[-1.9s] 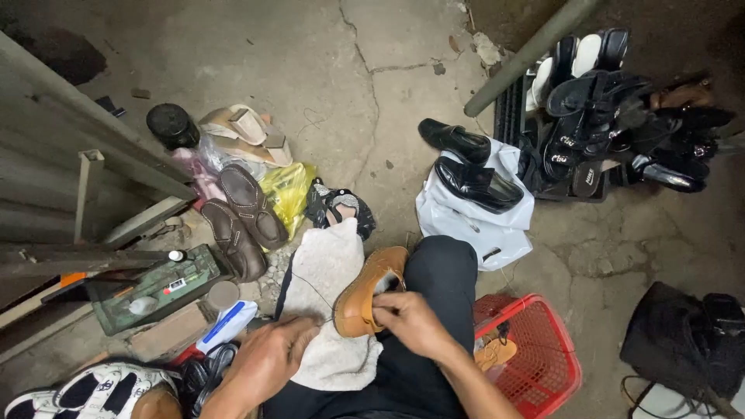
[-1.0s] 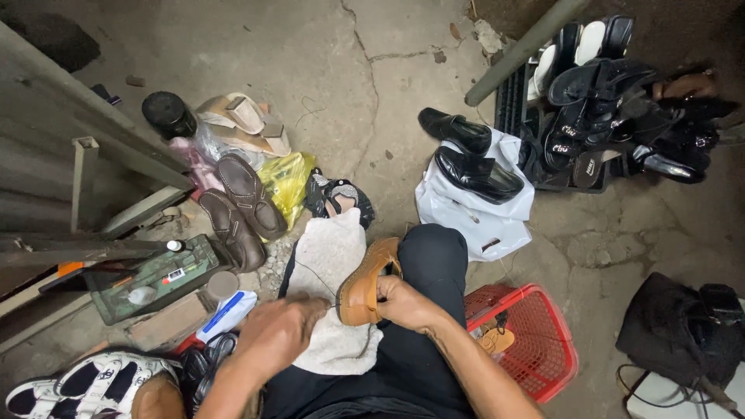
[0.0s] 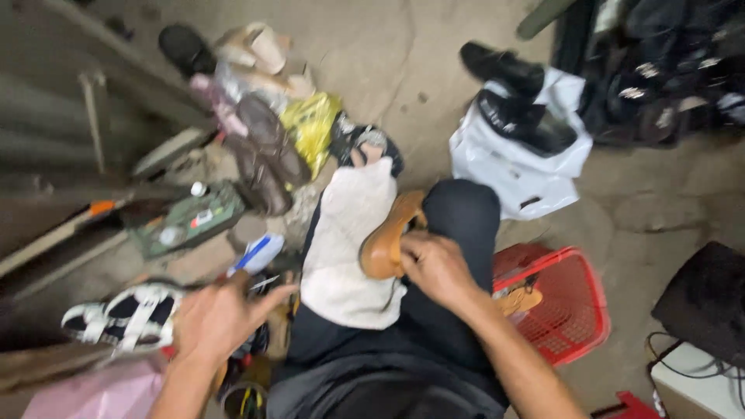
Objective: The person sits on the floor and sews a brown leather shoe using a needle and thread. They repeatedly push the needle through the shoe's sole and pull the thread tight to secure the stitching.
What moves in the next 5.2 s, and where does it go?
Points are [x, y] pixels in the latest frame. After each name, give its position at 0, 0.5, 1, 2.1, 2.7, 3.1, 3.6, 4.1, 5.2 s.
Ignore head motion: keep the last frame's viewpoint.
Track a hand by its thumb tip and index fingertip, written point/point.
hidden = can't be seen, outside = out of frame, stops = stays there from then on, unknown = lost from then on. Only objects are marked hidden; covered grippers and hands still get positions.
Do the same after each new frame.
tan leather shoe: [391, 236] [400, 242] [401, 236] [408, 239] [408, 239] [408, 239] [408, 239] [408, 239] [404, 232]
stitching awl needle: [337, 270] [327, 277] hidden hidden hidden [356, 288] [345, 290] [333, 292] [367, 273]
dark sewing thread: [344, 229] [349, 235] [345, 226] [359, 243] [336, 275] [364, 269] [329, 273] [351, 269] [345, 244]
left hand: [293, 290]/[255, 280] [354, 278]/[344, 249] [372, 268]/[371, 273] [359, 269]/[363, 258] [181, 299]/[175, 324] [357, 282]/[360, 285] [387, 289]/[401, 283] [350, 289]/[346, 262] [358, 296]/[368, 280]
right hand: [408, 254]/[409, 262] [466, 233]/[474, 222] [378, 284]/[384, 240] [428, 271]/[437, 272] [574, 224]/[565, 238] [426, 281]/[434, 278] [510, 217]/[502, 236] [425, 298]/[432, 264] [389, 275]/[391, 261]

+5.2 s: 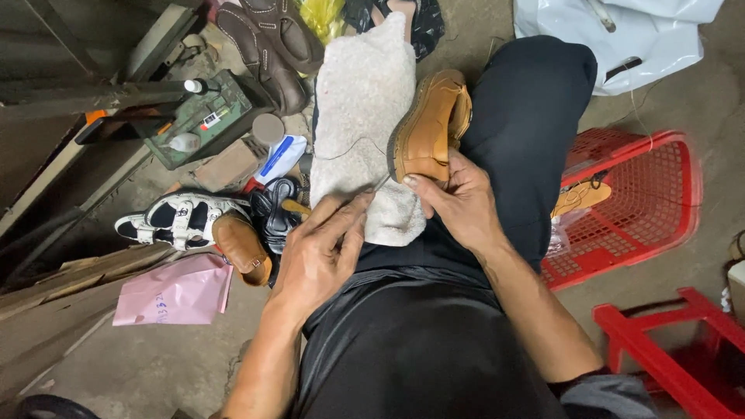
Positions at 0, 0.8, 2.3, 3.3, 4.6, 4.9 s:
tan leather shoe: [430, 128] [420, 126] [432, 136] [404, 148] [409, 136] [406, 135]
stitching awl needle: [377, 187] [388, 164] [343, 170] [345, 179] [363, 157] [317, 158]
dark sewing thread: [353, 145] [353, 145] [338, 162] [326, 159] [362, 148] [348, 148]
left hand: [365, 216]/[379, 196] [360, 202]/[385, 170] [334, 188]/[348, 185] [330, 186]/[346, 179] [370, 166]/[350, 171] [332, 170]/[273, 182]
right hand: [414, 182]/[416, 165] [400, 176]/[396, 170] [464, 148]/[466, 134] [390, 167]/[388, 159] [419, 152]/[405, 148] [418, 149]/[409, 144]

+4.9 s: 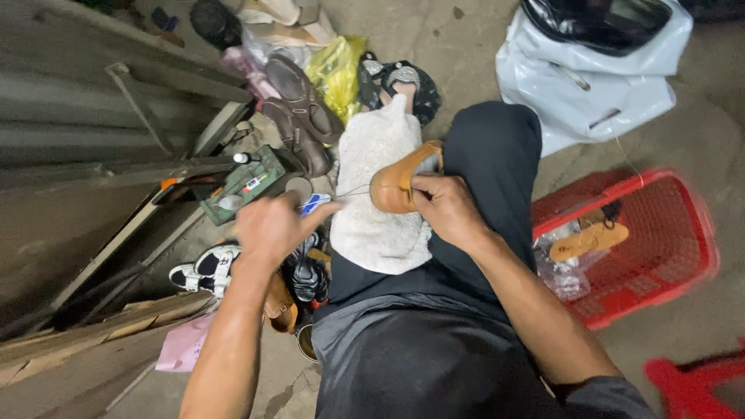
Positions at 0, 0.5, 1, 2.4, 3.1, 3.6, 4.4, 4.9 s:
tan leather shoe: [403, 179] [418, 185] [411, 183] [417, 174] stops
stitching awl needle: [329, 199] [365, 199] [371, 194] [338, 280] [375, 217] [99, 274] [291, 228] [369, 210]
dark sewing thread: [354, 191] [381, 193] [387, 191] [373, 218] [357, 188] [363, 199] [375, 190] [352, 183]
left hand: [340, 207]/[295, 221] [399, 227]/[371, 149] [385, 196]/[390, 164] [360, 271]/[342, 292] [378, 208]/[382, 214] [131, 241]/[155, 237] [376, 201]/[376, 186] [366, 214]/[379, 197]
right hand: [416, 191]/[409, 188] [507, 170]/[528, 183] [396, 217]/[409, 163] [451, 215]/[458, 223] [642, 163]/[636, 185] [454, 209]/[457, 177] [497, 215]/[488, 227] [635, 134]/[623, 157]

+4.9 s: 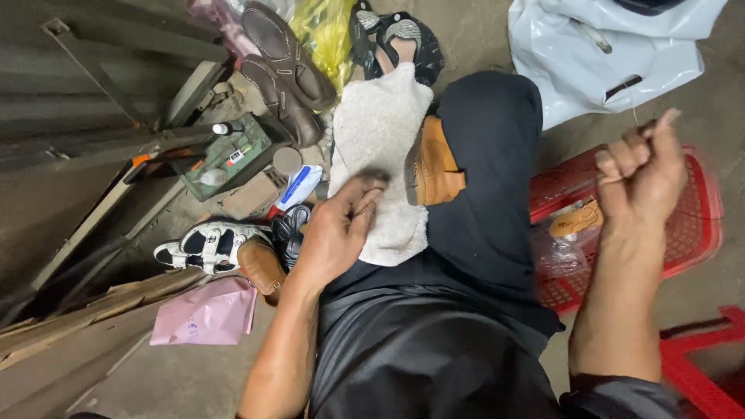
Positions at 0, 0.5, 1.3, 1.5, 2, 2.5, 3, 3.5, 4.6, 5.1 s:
tan leather shoe: [434, 166] [434, 166] [423, 177] [424, 174] [422, 172] [421, 166] [424, 165] [420, 165] [417, 165] [396, 176]
stitching awl needle: [368, 203] [380, 222] [342, 231] [319, 221] [362, 199] [377, 202] [380, 199] [382, 191] [382, 188] [336, 192]
dark sewing thread: [347, 165] [351, 168] [352, 172] [352, 172] [352, 172] [352, 172] [352, 172] [352, 172] [352, 172] [326, 177]
left hand: [365, 208]/[379, 188] [393, 216]/[416, 201] [360, 225]/[373, 212] [340, 226]/[328, 200] [357, 229]/[363, 201] [367, 221]/[377, 202] [365, 220]/[378, 202] [367, 217]/[378, 211] [381, 205]/[385, 203] [321, 205]/[335, 196]
right hand: [669, 115]/[652, 141] [708, 130]/[687, 157] [418, 232]/[426, 191] [410, 203]/[413, 190] [412, 195]/[408, 180] [401, 195]/[404, 177] [402, 195]/[407, 178] [400, 195]/[400, 189] [406, 195]/[403, 191] [600, 176]/[639, 174]

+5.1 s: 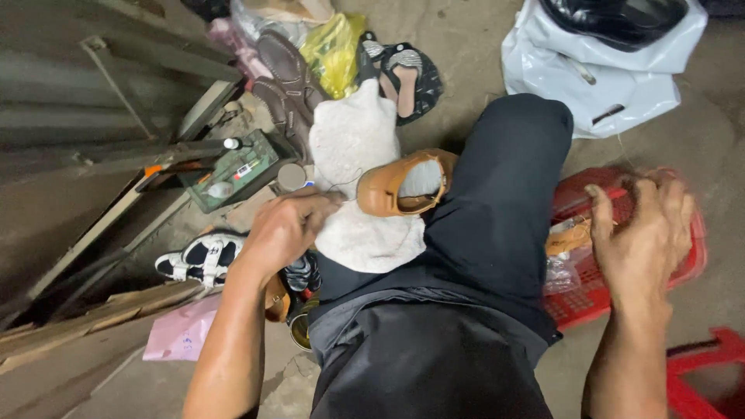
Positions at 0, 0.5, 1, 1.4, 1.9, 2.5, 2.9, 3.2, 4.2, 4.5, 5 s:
tan leather shoe: [404, 184] [404, 184] [404, 184] [400, 188] [406, 191] [410, 189] [410, 187] [411, 189] [420, 191] [421, 193] [413, 198]
stitching awl needle: [346, 199] [336, 205] [342, 205] [349, 205] [364, 196] [364, 195] [376, 193] [330, 189] [354, 208] [377, 192] [339, 215]
dark sewing thread: [338, 184] [328, 189] [324, 197] [339, 187] [359, 179] [349, 181] [361, 173] [361, 179] [370, 177] [385, 176] [362, 182]
left hand: [332, 210]/[344, 203] [323, 212]/[327, 225] [325, 213]/[329, 226] [334, 212]/[339, 224] [338, 209]/[347, 220] [349, 208]/[359, 206] [376, 199]/[362, 205] [343, 192]/[292, 209] [363, 223]/[365, 199] [399, 182]/[400, 179] [375, 243]/[357, 278]
right hand: [592, 188]/[627, 187] [452, 219]/[447, 218] [542, 243]/[527, 250] [401, 195]/[391, 201] [391, 197]/[385, 189] [417, 198]/[414, 187] [421, 198]/[422, 200] [426, 195]/[427, 202] [425, 211]/[439, 171] [405, 212]/[421, 169] [398, 213]/[399, 179]

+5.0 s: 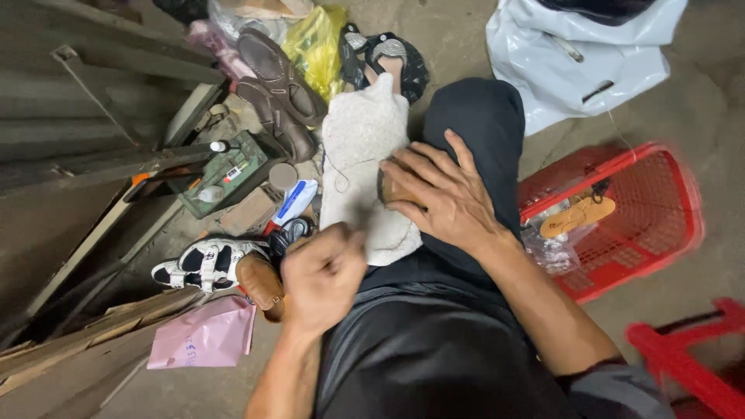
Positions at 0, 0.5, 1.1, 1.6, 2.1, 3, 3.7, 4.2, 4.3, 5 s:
stitching awl needle: [325, 209] [286, 236] [315, 207] [373, 192] [377, 185] [374, 169] [373, 183] [155, 258] [182, 254] [372, 224]
dark sewing thread: [343, 173] [343, 176] [351, 177] [476, 197] [457, 188] [450, 185] [447, 186] [346, 193] [346, 196] [335, 189]
left hand: [361, 234]/[346, 271] [299, 222]/[288, 244] [306, 198]/[299, 200] [369, 183]/[364, 172] [368, 184]/[367, 190] [378, 172]/[387, 164] [370, 192]/[373, 182] [157, 262]/[151, 259] [177, 264]/[167, 255] [376, 221]/[403, 205]
right hand: [384, 202]/[382, 167] [425, 213]/[429, 169] [510, 180]/[511, 197] [588, 186]/[585, 181] [489, 189]/[484, 178] [472, 191]/[470, 182] [468, 192]/[468, 178] [448, 211]/[460, 218] [460, 218]/[464, 232] [620, 148]/[611, 164]

